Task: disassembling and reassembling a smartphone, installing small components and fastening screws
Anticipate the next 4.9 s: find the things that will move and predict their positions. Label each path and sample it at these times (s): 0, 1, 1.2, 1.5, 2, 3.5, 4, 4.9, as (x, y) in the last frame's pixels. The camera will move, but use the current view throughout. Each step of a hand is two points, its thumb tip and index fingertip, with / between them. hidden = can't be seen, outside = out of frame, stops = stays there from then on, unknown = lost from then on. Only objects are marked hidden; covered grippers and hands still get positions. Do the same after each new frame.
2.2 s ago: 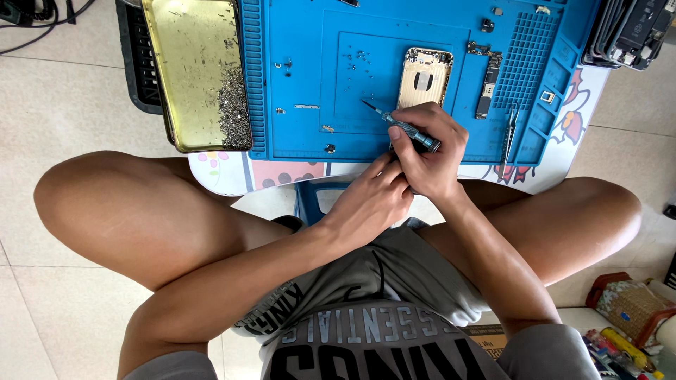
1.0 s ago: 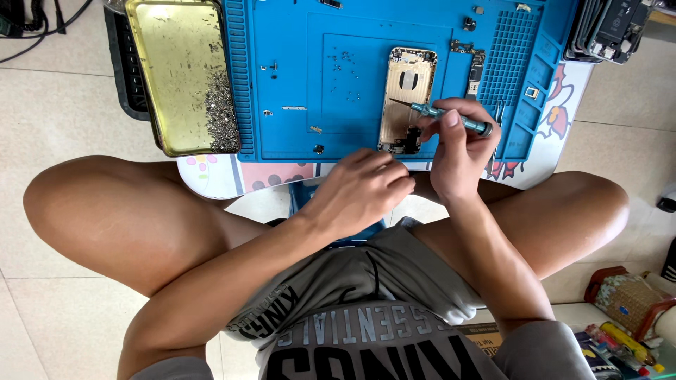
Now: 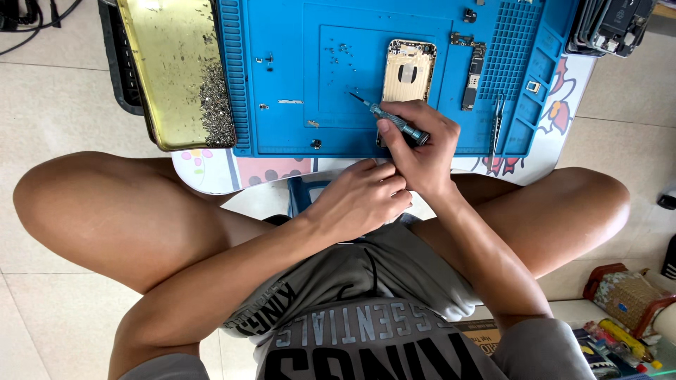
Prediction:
teal precision screwdriver: (393, 120) (466, 139) (469, 147) (471, 150) (472, 153) (474, 147) (475, 147) (477, 131)
left hand: (401, 194)/(393, 199) (394, 138)/(400, 126) (410, 152)/(421, 136) (414, 154)/(425, 143) (413, 154)/(422, 149) (417, 151)/(427, 147) (416, 154)/(426, 148) (358, 101)/(359, 105)
right hand: (378, 120)/(380, 106) (479, 135)/(454, 130) (485, 141)/(455, 140) (482, 141)/(455, 144) (481, 142)/(457, 147) (484, 141)/(473, 143) (486, 139)/(475, 144) (488, 121)/(472, 130)

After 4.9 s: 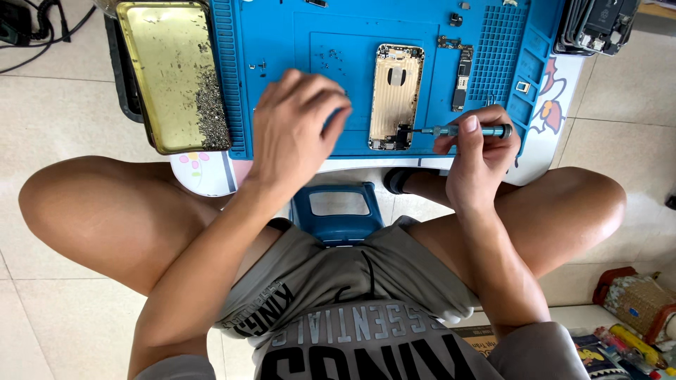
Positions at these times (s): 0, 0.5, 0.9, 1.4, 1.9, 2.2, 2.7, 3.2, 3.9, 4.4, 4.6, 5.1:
teal precision screwdriver: (463, 130) (440, 123) (436, 123) (435, 123) (435, 123) (435, 123) (433, 125) (433, 125) (435, 126) (439, 126) (440, 127) (445, 128)
left hand: (345, 102)/(345, 106) (342, 91)/(332, 85) (302, 67)/(308, 54) (293, 67)/(304, 58) (288, 63)/(299, 52) (290, 62)/(301, 49) (299, 73)/(309, 57) (291, 59)/(315, 36) (299, 54)/(311, 50) (304, 31)/(306, 37) (298, 31)/(305, 31) (321, 42)/(325, 44)
right hand: (472, 119)/(459, 130) (446, 111)/(443, 123) (441, 110)/(439, 121) (442, 110)/(439, 123) (440, 110)/(438, 123) (441, 110)/(439, 122) (439, 111)/(436, 123) (439, 112)/(437, 124) (441, 113)/(439, 125) (443, 113)/(440, 124) (445, 112)/(441, 126) (451, 115)/(447, 128)

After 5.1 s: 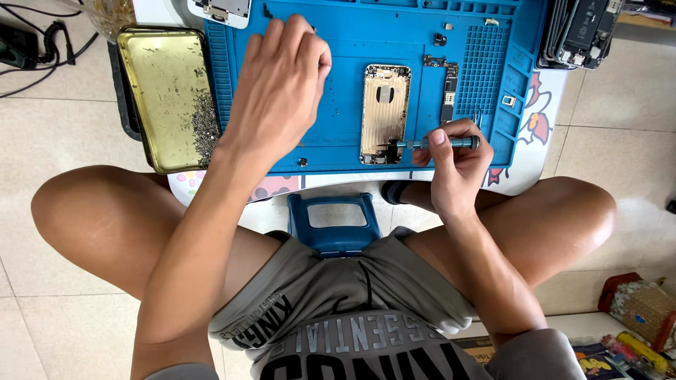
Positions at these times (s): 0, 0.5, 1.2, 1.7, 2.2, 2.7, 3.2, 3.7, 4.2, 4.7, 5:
teal precision screwdriver: (432, 144) (452, 143) (461, 160) (468, 194) (461, 195) (461, 198) (455, 201) (469, 207) (468, 208) (466, 197) (466, 197)
left hand: (310, 65)/(313, 68) (366, 125)/(377, 129) (384, 149)/(395, 153) (393, 160)/(403, 165) (391, 162)/(405, 167) (397, 169)/(403, 166) (396, 185)/(394, 180) (402, 192)/(402, 187) (404, 192)/(404, 188) (407, 191)/(407, 189) (409, 189)/(410, 189)
right hand: (437, 131)/(435, 143) (460, 132)/(449, 141) (465, 152)/(451, 149) (476, 198)/(467, 188) (458, 200)/(458, 189) (462, 204)/(459, 192) (463, 214)/(455, 198) (484, 214)/(464, 203) (481, 216)/(465, 204) (485, 197)/(460, 196) (483, 196)/(459, 192)

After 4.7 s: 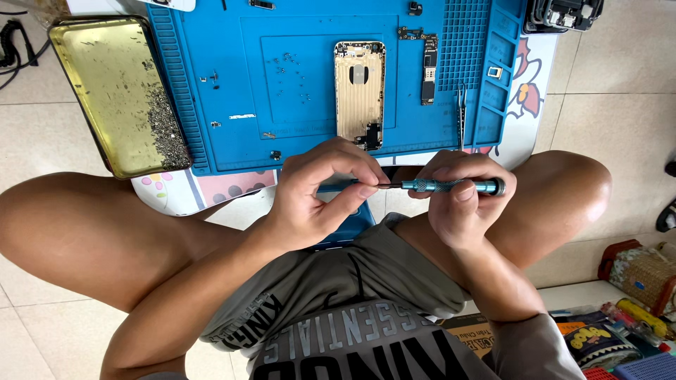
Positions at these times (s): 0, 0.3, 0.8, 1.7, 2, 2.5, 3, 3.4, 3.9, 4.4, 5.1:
teal precision screwdriver: (444, 186) (443, 186) (443, 183) (444, 179) (472, 153) (446, 142) (421, 154) (400, 154) (396, 155) (393, 156) hidden
left hand: (375, 185)/(375, 183) (376, 183)/(377, 183) (379, 187)/(377, 177) (379, 193)/(376, 162) (361, 163)/(363, 144) (349, 163)/(350, 153) (354, 152)/(352, 152) (353, 153)/(349, 154) stops
right hand: (462, 186)/(438, 184) (461, 184)/(438, 180) (462, 180)/(439, 178) (465, 175)/(441, 173) (497, 149)/(481, 144) (441, 144)/(441, 131) (396, 157)/(429, 147) (385, 157)/(413, 147) (379, 156)/(405, 147) (377, 157)/(399, 150) (373, 152)/(381, 152)

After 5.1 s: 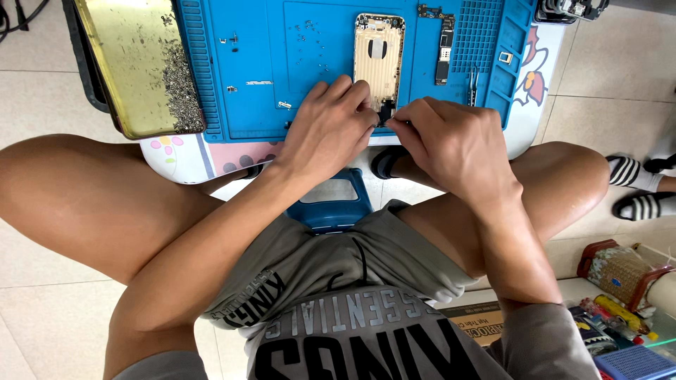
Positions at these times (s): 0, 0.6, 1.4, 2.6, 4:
right hand: (397, 118)/(405, 120) (399, 127)/(417, 136) (395, 137)/(407, 132) (401, 135)/(410, 142) (465, 63)/(477, 63)

